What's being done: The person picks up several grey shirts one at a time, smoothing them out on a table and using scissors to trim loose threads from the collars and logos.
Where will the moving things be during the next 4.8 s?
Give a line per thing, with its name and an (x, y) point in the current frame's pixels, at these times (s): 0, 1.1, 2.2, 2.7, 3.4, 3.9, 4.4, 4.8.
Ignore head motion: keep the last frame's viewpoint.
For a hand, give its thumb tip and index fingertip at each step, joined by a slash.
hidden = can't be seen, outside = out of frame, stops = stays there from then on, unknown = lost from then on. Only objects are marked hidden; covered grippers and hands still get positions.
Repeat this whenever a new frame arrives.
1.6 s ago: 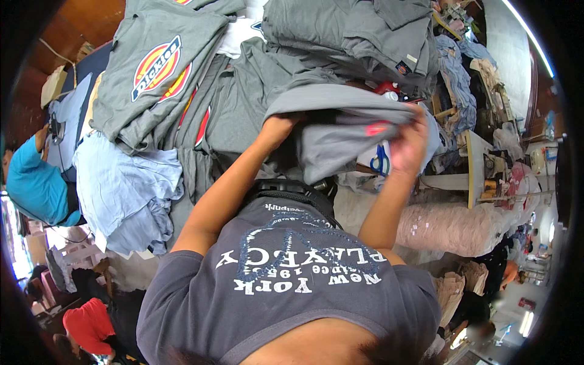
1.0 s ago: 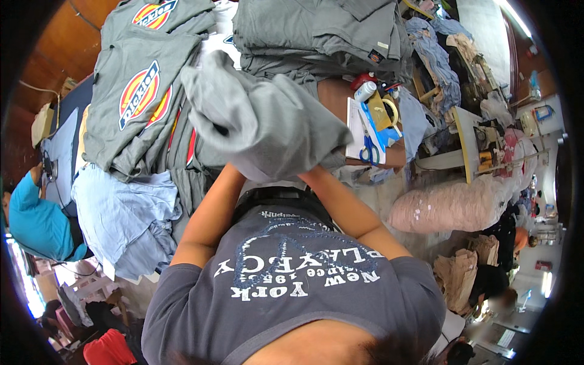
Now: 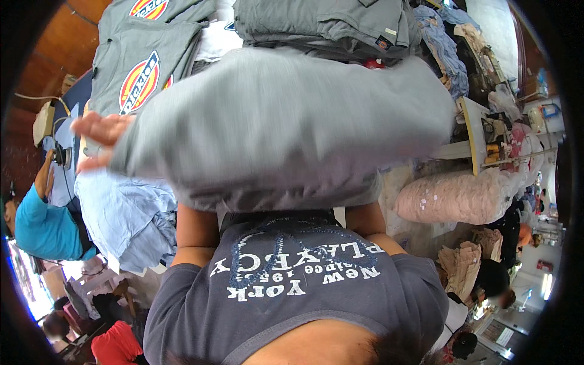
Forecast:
grey Dickies T-shirt: (283, 128) (288, 149) (260, 82) (258, 83) (255, 84) (251, 104) outside (262, 110)
left hand: (190, 113)/(195, 100) (101, 192)/(109, 171) (220, 150)/(220, 145) unknown
right hand: (333, 123)/(325, 109) (462, 141)/(462, 112) (339, 55)/(328, 46) unknown

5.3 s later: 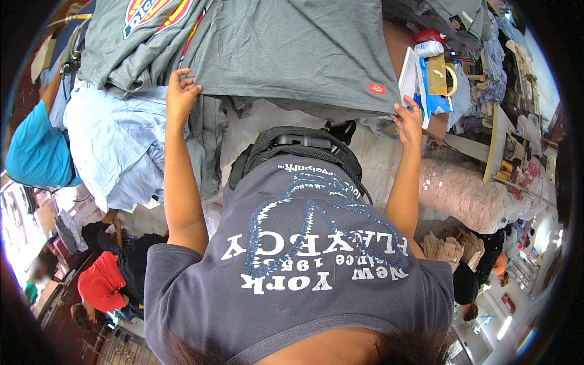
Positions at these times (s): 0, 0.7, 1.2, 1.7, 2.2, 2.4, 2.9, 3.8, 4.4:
grey Dickies T-shirt: (292, 50) (295, 49) (294, 50) (296, 52) (296, 53) (298, 52) (301, 42) (301, 30) (294, 69)
left hand: (200, 88)/(190, 71) (194, 96)/(186, 72) (193, 94)/(183, 70) (201, 90)/(189, 59) (187, 94)/(176, 73) (188, 95)/(178, 74) (191, 83)/(184, 67) (205, 49)/(204, 30) (202, 118)/(207, 109)
right hand: (398, 106)/(405, 99) (399, 112)/(404, 103) (399, 111)/(404, 102) (400, 110)/(405, 101) (394, 115)/(402, 102) (392, 119)/(401, 103) (391, 120)/(400, 102) (385, 69)/(392, 67) (380, 145)/(386, 143)

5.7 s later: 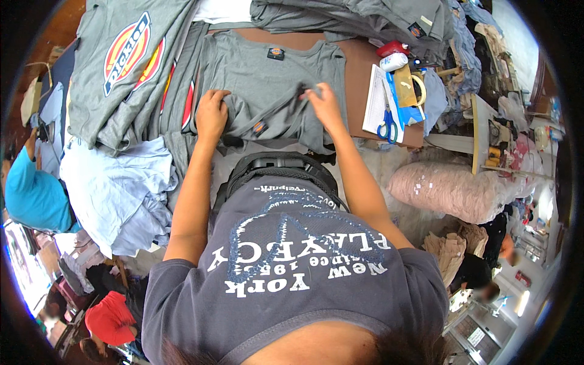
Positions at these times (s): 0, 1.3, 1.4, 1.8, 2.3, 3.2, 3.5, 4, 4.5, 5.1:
grey Dickies T-shirt: (266, 123) (282, 103) (293, 105) (290, 162) (292, 152) (294, 146) (295, 138) (294, 139) (274, 101) (288, 92)
left hand: (223, 103)/(228, 93) (259, 79)/(254, 85) (231, 75)/(236, 74) (209, 107)/(216, 102) (267, 129)/(240, 109) (294, 133)/(292, 126) (279, 114)/(286, 117) (153, 129)/(147, 86) (210, 63)/(198, 54) (262, 58)/(249, 56)
right hand: (309, 92)/(317, 89) (346, 88)/(332, 94) (375, 102)/(364, 101) (387, 149)/(381, 141) (339, 146)/(333, 137) (312, 153)/(305, 133) (322, 140)/(312, 129) (429, 121)/(421, 112) (342, 60)/(340, 60) (331, 78)/(333, 65)

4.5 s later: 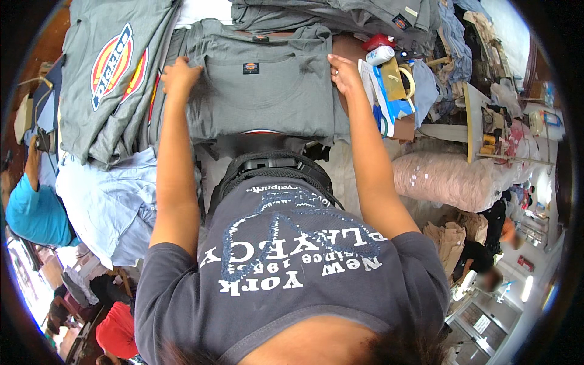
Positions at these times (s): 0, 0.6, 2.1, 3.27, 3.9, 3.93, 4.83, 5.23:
grey Dickies T-shirt: (260, 102) (271, 94) (258, 97) (246, 101) (246, 102) (246, 102) (260, 102) (260, 108)
blue-handled scissors: (377, 114) (377, 114) (374, 109) (330, 100) (325, 93) (325, 93) (380, 103) (380, 103)
left hand: (194, 69)/(181, 60) (245, 60)/(232, 59) (301, 60)/(304, 64) (301, 62)/(303, 64) (302, 64)/(304, 65) (303, 64)/(304, 65) (185, 103)/(183, 101) (194, 98)/(219, 101)
right hand: (327, 55)/(325, 56) (316, 75)/(318, 61) (370, 126)/(381, 113) (335, 111)/(324, 103) (328, 104)/(319, 96) (328, 104)/(319, 97) (338, 75)/(341, 74) (330, 86)/(317, 91)

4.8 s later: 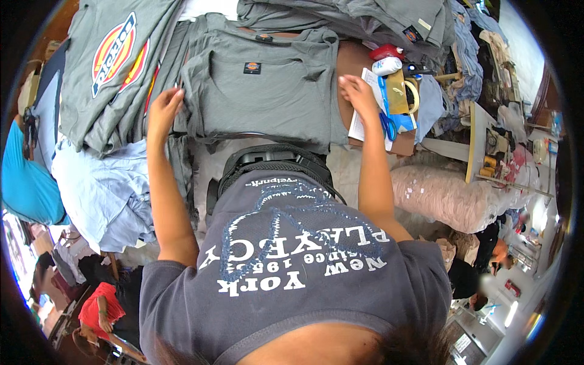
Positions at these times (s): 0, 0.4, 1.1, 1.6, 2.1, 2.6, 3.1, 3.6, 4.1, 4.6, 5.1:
left hand: (184, 96)/(183, 94) (192, 93)/(217, 97) (198, 34)/(211, 37) (201, 46)/(192, 41) (229, 34)/(215, 28) (249, 106)/(245, 85) (229, 56)/(221, 36) (204, 106)/(190, 102) (212, 124)/(203, 116) (190, 143)/(191, 133) (189, 148)/(193, 140)
right hand: (343, 83)/(346, 81) (332, 94)/(318, 97) (359, 44)/(341, 48) (343, 55)/(351, 61) (325, 48)/(336, 46) (286, 110)/(292, 90) (317, 65)/(331, 48) (317, 60)/(330, 45) stops

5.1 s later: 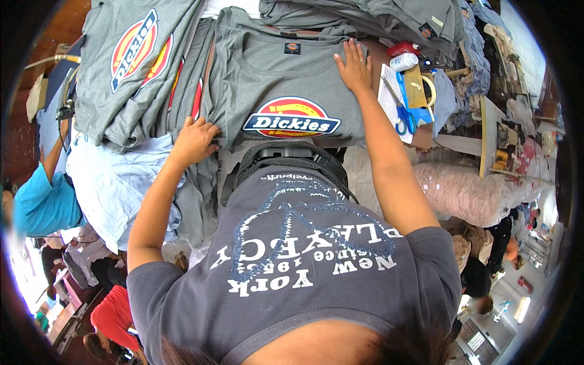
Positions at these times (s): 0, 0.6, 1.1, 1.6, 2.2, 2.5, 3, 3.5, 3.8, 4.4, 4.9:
left hand: (214, 144)/(217, 136) (221, 143)/(213, 132) (233, 132)/(222, 134) (229, 70)/(218, 71) (222, 40)/(233, 40) (174, 82)/(184, 73) (219, 37)/(214, 23) (266, 92)/(261, 71) (248, 52)/(240, 34) (292, 36)/(298, 27) (356, 51)/(353, 41)

